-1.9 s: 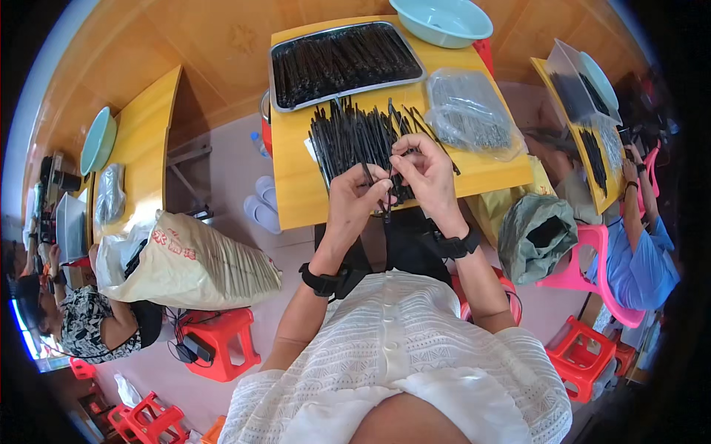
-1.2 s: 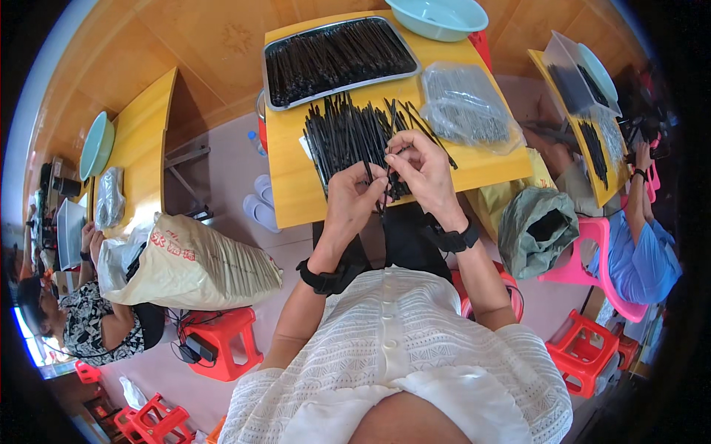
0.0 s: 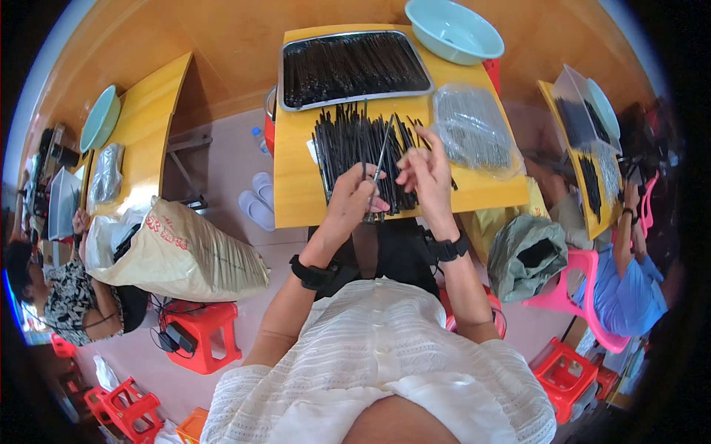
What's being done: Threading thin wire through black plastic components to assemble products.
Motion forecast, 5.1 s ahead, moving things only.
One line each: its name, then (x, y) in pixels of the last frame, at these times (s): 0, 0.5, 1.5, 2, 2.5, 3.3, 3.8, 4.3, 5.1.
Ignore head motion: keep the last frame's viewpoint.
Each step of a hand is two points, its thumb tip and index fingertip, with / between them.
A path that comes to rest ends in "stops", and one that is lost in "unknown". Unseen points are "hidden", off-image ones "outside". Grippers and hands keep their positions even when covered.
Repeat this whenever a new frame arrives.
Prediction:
black hinged plastic rib: (372, 166) (285, 84) (293, 78) hidden hidden hidden hidden hidden hidden
black hinged plastic rib: (428, 144) (428, 144) (428, 144) (443, 149) (439, 156) (455, 167) (389, 189) (403, 186) (352, 161)
left hand: (372, 182)/(383, 176) (286, 93)/(291, 99) (296, 82)/(291, 84) (307, 108)/(281, 73) (312, 110)/(284, 82) (296, 97)/(279, 75) (393, 210)/(399, 204) (393, 207)/(397, 197) (368, 204)/(366, 197)
right hand: (413, 152)/(416, 132) (470, 186)/(466, 183) (475, 200)/(470, 196) (458, 192)/(461, 186) (460, 193)/(464, 189) (456, 218)/(455, 209) (386, 222)/(389, 216) (397, 210)/(397, 205) (463, 138)/(467, 138)

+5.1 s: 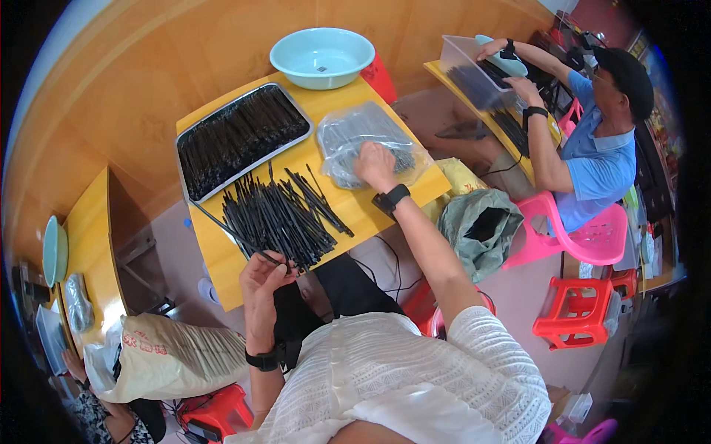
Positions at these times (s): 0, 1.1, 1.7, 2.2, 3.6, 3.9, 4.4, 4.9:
black hinged plastic rib: (244, 241) (252, 241) (262, 243) stops

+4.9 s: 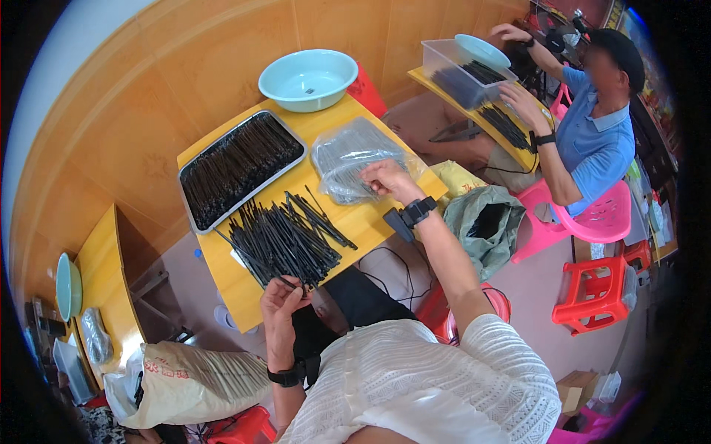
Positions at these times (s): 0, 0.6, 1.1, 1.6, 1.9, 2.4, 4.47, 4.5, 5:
black hinged plastic rib: (265, 268) (264, 269) (263, 267) (266, 276) (266, 268) (295, 269) (292, 278) stops
thin silver wire: hidden hidden hidden hidden hidden hidden (304, 228) (303, 225) (312, 249)
left hand: (298, 287)/(296, 284) (296, 289)/(295, 285) (296, 288)/(295, 286) (294, 291)/(293, 289) (298, 286)/(294, 276) (312, 287)/(298, 258) (315, 288)/(313, 287) (315, 288)/(313, 287) (310, 281)/(309, 279)
right hand: (364, 177)/(361, 177) (401, 199)/(398, 201) (432, 60)/(435, 63) (414, 160)/(417, 161) (369, 223)/(370, 220) (317, 254)/(317, 253) (311, 268)/(314, 270) (310, 268)/(313, 270) (316, 243)/(312, 244)

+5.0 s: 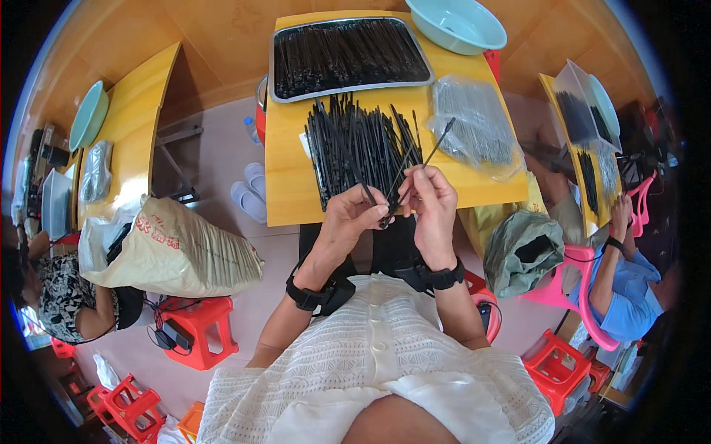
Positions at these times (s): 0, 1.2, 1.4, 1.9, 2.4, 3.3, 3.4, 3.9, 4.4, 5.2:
black hinged plastic rib: (370, 192) (378, 201) (381, 199) (385, 194) (388, 195) (392, 192) (393, 190) (371, 177) (289, 73) (285, 68)
thin silver wire: (407, 178) (402, 192) (403, 193) (402, 195) (402, 195) (405, 184) (405, 181) (368, 158) hidden hidden
left hand: (385, 208)/(383, 205) (388, 221)/(385, 219) (391, 215)/(389, 214) (391, 207)/(394, 211) (392, 210)/(397, 209) (394, 210)/(395, 215) (394, 210)/(394, 213) (380, 196)/(384, 182) (297, 75)/(288, 78) (287, 70)/(278, 72)
right hand: (415, 174)/(408, 173) (408, 175)/(410, 152) (409, 175)/(412, 152) (405, 183)/(406, 160) (402, 184)/(413, 148) (402, 183)/(421, 140) (403, 180)/(426, 138) (431, 162)/(422, 143) (453, 176)/(451, 174) (449, 178)/(447, 176)

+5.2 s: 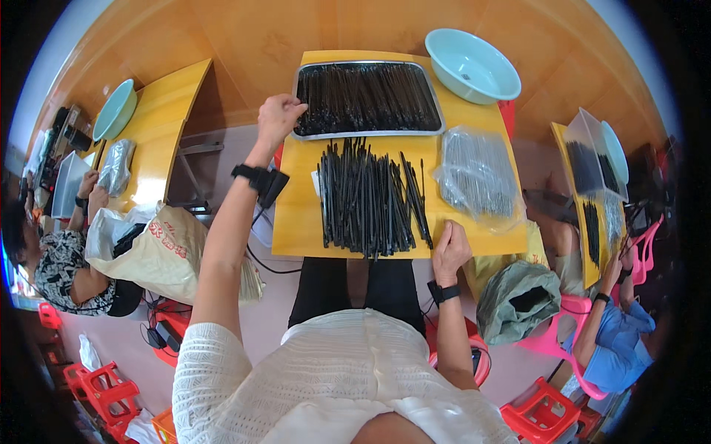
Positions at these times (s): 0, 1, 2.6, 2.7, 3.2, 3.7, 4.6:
left hand: (306, 107)/(298, 107) (337, 131)/(341, 127) (354, 133)/(349, 99) (350, 134)/(348, 101) (345, 135)/(345, 110) (356, 127)/(347, 103) (295, 188)/(294, 178)
right hand: (450, 225)/(448, 223) (448, 222)/(447, 224) (443, 226)/(444, 228) (443, 227)/(444, 228) (443, 227)/(443, 228) (442, 229)/(442, 230) (475, 200)/(480, 200)

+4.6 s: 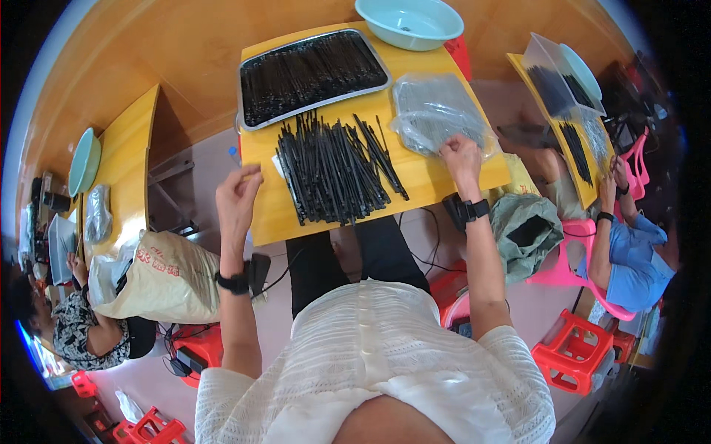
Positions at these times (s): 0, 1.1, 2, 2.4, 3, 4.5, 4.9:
thin silver wire: hidden (496, 190) (498, 173) (470, 159) (481, 159) (478, 190) (377, 220)
left hand: (258, 177)/(256, 168) (317, 199)/(320, 190) (332, 209)/(336, 203) (332, 214)/(335, 207) (333, 213)/(337, 206) (452, 186)/(449, 161) (373, 215)/(382, 216)
right hand: (443, 144)/(449, 144) (505, 190)/(505, 191) (506, 174)/(503, 175) (473, 161)/(469, 164) (487, 158)/(484, 159) (499, 194)/(495, 197) (404, 230)/(406, 217)

